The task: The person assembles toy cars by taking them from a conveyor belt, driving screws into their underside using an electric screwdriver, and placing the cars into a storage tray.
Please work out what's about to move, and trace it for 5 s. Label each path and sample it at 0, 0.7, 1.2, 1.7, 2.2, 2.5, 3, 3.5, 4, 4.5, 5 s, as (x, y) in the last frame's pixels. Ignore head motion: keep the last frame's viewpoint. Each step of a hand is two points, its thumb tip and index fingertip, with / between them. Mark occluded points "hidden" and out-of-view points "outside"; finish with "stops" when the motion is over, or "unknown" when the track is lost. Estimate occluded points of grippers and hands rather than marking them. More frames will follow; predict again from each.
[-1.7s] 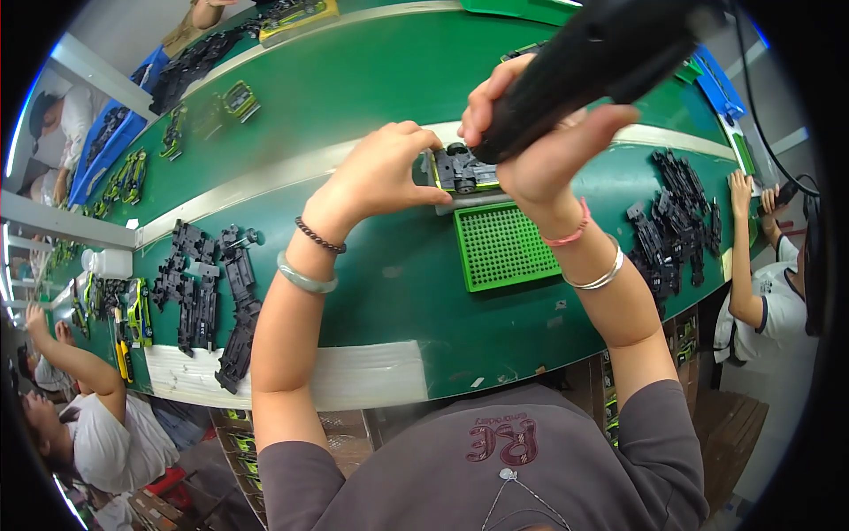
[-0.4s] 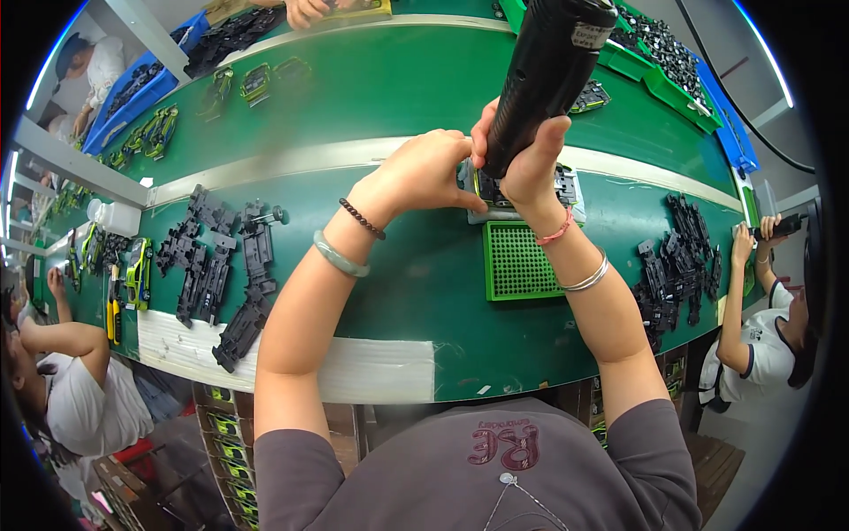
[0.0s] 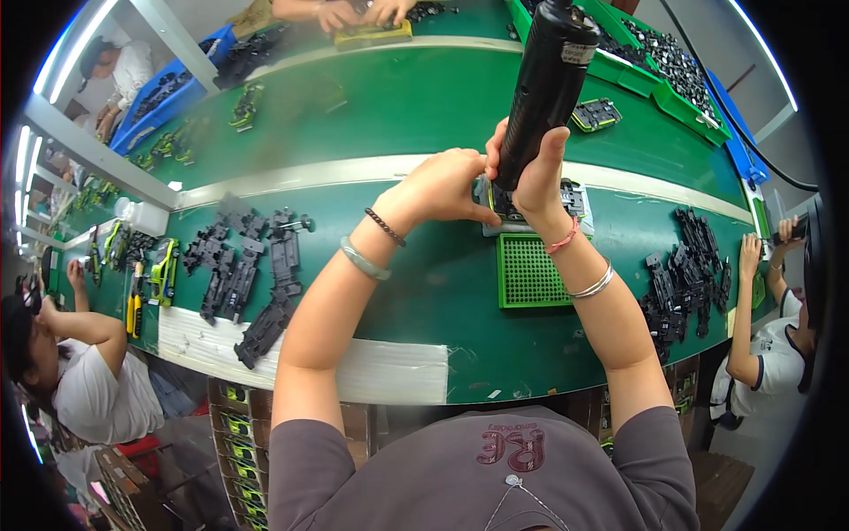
black electric screwdriver: (544, 93) (679, 236) (674, 240) (678, 237) (623, 215) (611, 230) (612, 244) stops
lime green and black toy car: (520, 203) (426, 107) (417, 118) (468, 111) (399, 100) (447, 134) (538, 205) (545, 213) (558, 213) (382, 121) (498, 123)
left hand: (494, 223)/(490, 179) (413, 86)/(409, 63) (453, 95)/(443, 73) (479, 121)/(485, 102) (378, 102)/(398, 90) (444, 111)/(463, 120) (549, 207)/(546, 173) (542, 202)/(545, 185) (554, 203)/(556, 174) (370, 139)/(376, 104) (493, 110)/(496, 91)
right hand: (570, 134)/(495, 150) (683, 278)/(641, 233) (676, 281)/(629, 238) (677, 275)/(634, 237) (616, 232)/(627, 221) (612, 244)/(631, 225) (562, 193)/(544, 170) (557, 200)/(544, 179) (578, 194)/(563, 179) (652, 232)/(652, 209) (651, 235)/(652, 220)

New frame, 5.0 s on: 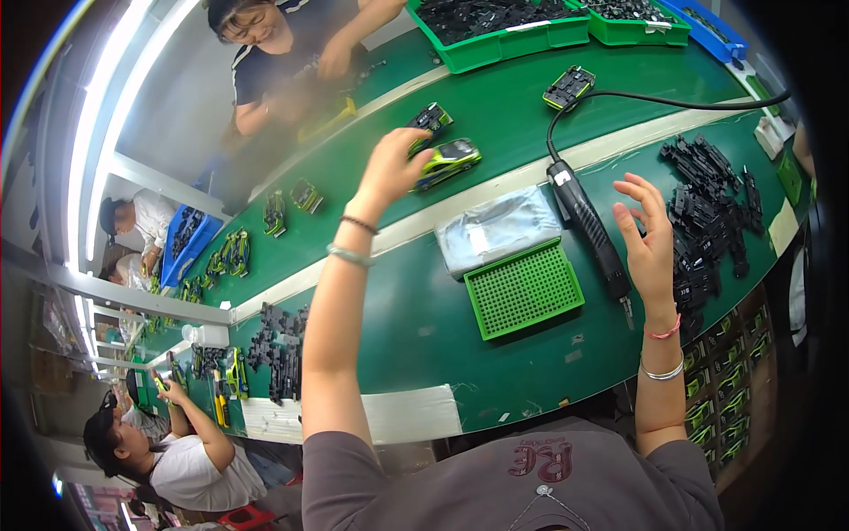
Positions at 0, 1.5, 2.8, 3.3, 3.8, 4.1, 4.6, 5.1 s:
lime green and black toy car: (442, 163) (397, 440) (421, 420) (384, 403) (408, 426) (370, 412) (328, 377) (329, 223)
left hand: (431, 155)/(427, 135) (371, 462)/(382, 419) (379, 440)/(415, 400) (356, 421)/(391, 403) (371, 444)/(404, 405) (347, 424)/(373, 400) (305, 401)/(314, 368) (322, 239)/(323, 212)
right hand: (619, 205)/(619, 185) (424, 476)/(381, 418) (417, 448)/(387, 376) (438, 523)/(396, 489) (421, 391)/(406, 310) outside/(434, 511) outside/(451, 522) (549, 384)/(552, 373)

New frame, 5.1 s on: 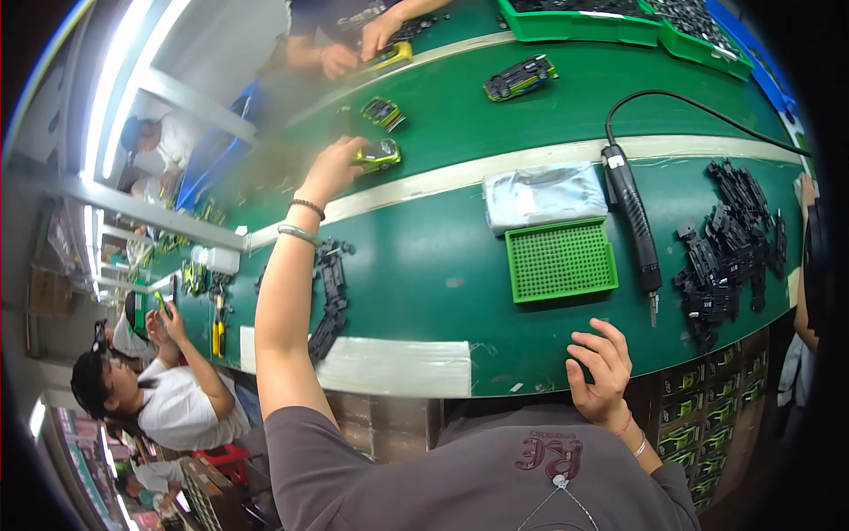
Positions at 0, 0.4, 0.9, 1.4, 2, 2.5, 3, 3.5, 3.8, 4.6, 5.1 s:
lime green and black toy car: (371, 157) (511, 114) (485, 123) (344, 169) (421, 143) (385, 153) (534, 120) (327, 162) (254, 257) (342, 440) (362, 430)
left hand: (360, 172)/(367, 145) (502, 109)/(509, 91) (469, 135)/(467, 112) (335, 158)/(329, 158) (476, 115)/(461, 98) (380, 165)/(377, 141) (531, 120)/(535, 104) (321, 183)/(318, 161) (258, 257)/(250, 245) (325, 436)/(329, 436) (356, 424)/(341, 436)
right hand: (568, 361)/(573, 351) (561, 362)/(568, 352) (566, 363)/(572, 354) (566, 364)/(570, 356) (569, 363)/(573, 355) (562, 366)/(565, 357) (564, 365)/(568, 357) (567, 366)/(570, 358) (572, 362)/(574, 355) (589, 343)/(586, 338) (580, 357)/(582, 350)

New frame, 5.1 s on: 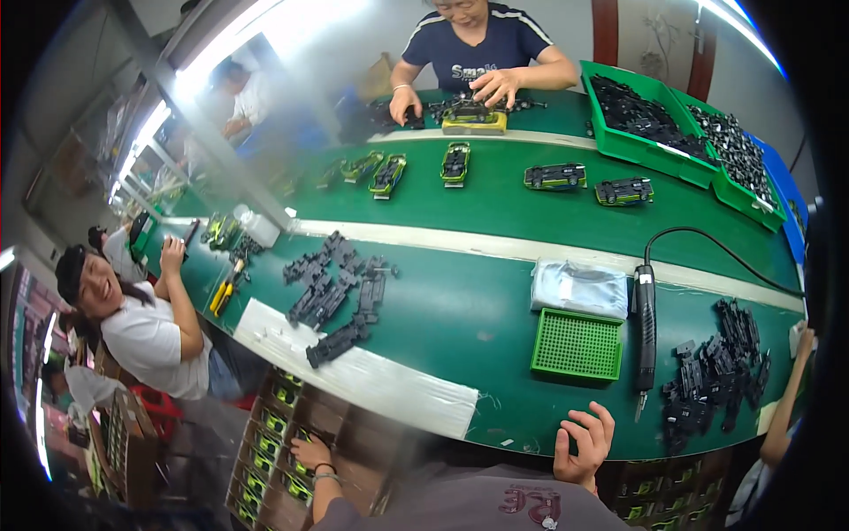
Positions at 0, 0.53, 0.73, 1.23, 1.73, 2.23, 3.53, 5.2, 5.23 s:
black electric screwdriver: (645, 329) (645, 329) (645, 329) (645, 329) (636, 318) (643, 311) (707, 380) (704, 319) (710, 310)
lime green and black toy car: (554, 177) (554, 177) (554, 177) (554, 177) (567, 179) (582, 207) (584, 283) stops
left hand: (310, 437)/(291, 442) (302, 436)/(289, 444) (303, 434)/(291, 442) (244, 317)/(236, 306) (554, 190)/(552, 168) (559, 222)/(557, 199) (564, 300)/(580, 276) stops
right hand: (561, 433)/(565, 428) (544, 433)/(550, 426) (546, 432)/(552, 425) (641, 367)/(654, 349) (622, 356)/(654, 322) (634, 345)/(661, 316) (692, 454)/(678, 345) (712, 393)/(657, 294) (726, 389)/(671, 280)

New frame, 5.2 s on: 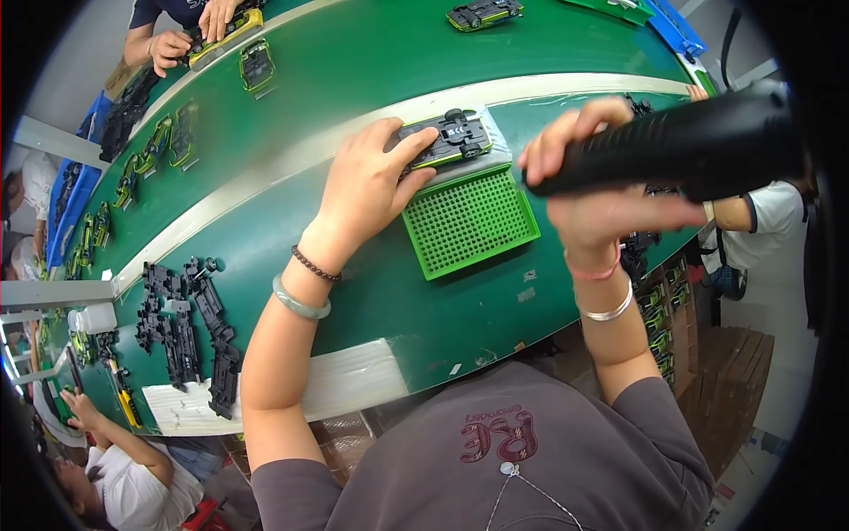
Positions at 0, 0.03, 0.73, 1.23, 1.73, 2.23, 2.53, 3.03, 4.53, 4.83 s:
black electric screwdriver: (663, 146) (666, 132) (562, 36) (541, 42) (586, 108) (562, 101) (557, 108) (451, 16) (630, 153) (626, 154)
lime green and black toy car: (438, 141) (438, 141) (441, 138) (443, 140) (435, 140) (433, 140) (425, 144) (406, 154) (267, 106) (395, 72)
left hand: (424, 173)/(431, 133) (424, 173)/(431, 134) (427, 172)/(443, 133) (427, 172)/(442, 134) (430, 172)/(442, 135) (430, 173)/(443, 134) (421, 180)/(420, 117) (394, 187)/(382, 135) (289, 121)/(282, 94) (397, 65)/(386, 53)
right hand: (695, 235)/(571, 122) (710, 225)/(588, 99) (606, 78)/(497, 59) (590, 56)/(484, 57) (634, 175)/(496, 117) (589, 164)/(478, 126) (606, 173)/(480, 120) (516, 70)/(372, 73) (642, 201)/(572, 157) (643, 200)/(568, 161)

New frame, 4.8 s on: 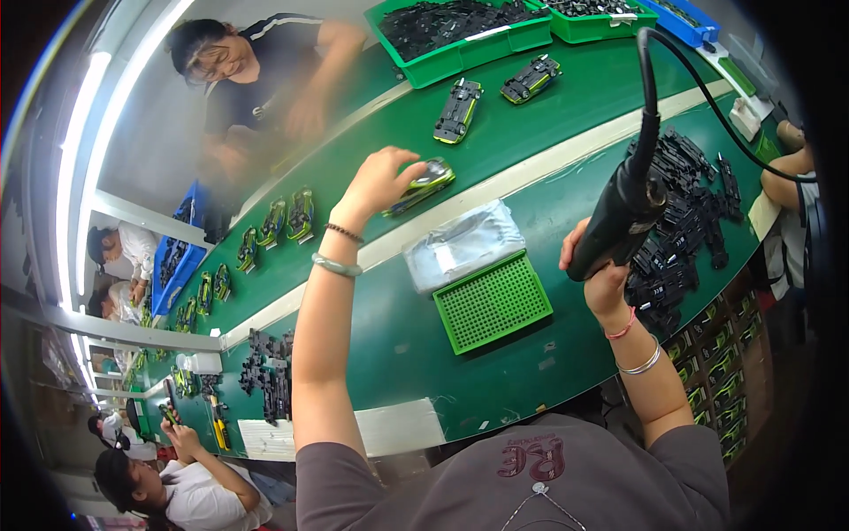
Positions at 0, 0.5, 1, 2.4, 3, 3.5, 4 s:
black electric screwdriver: (614, 223) (620, 231) (619, 184) (634, 230) (635, 228) (632, 229) (635, 237)
lime green and black toy car: (418, 187) (468, 160) (251, 433) hidden hidden hidden hidden
lime green and black toy car: (458, 110) (458, 110) (458, 110) (458, 110) (482, 121) (462, 244) (464, 247)
left hand: (425, 173)/(417, 161) (465, 175)/(464, 152) (257, 445)/(240, 440) (434, 165)/(421, 145) (483, 151)/(471, 119) (448, 278)/(451, 239) (458, 277)/(459, 246)
right hand: (630, 269)/(572, 238) (623, 287)/(574, 233) (641, 218)/(590, 191) (640, 292)/(593, 237) (627, 282)/(584, 244) (629, 284)/(581, 243) (629, 300)/(582, 243)

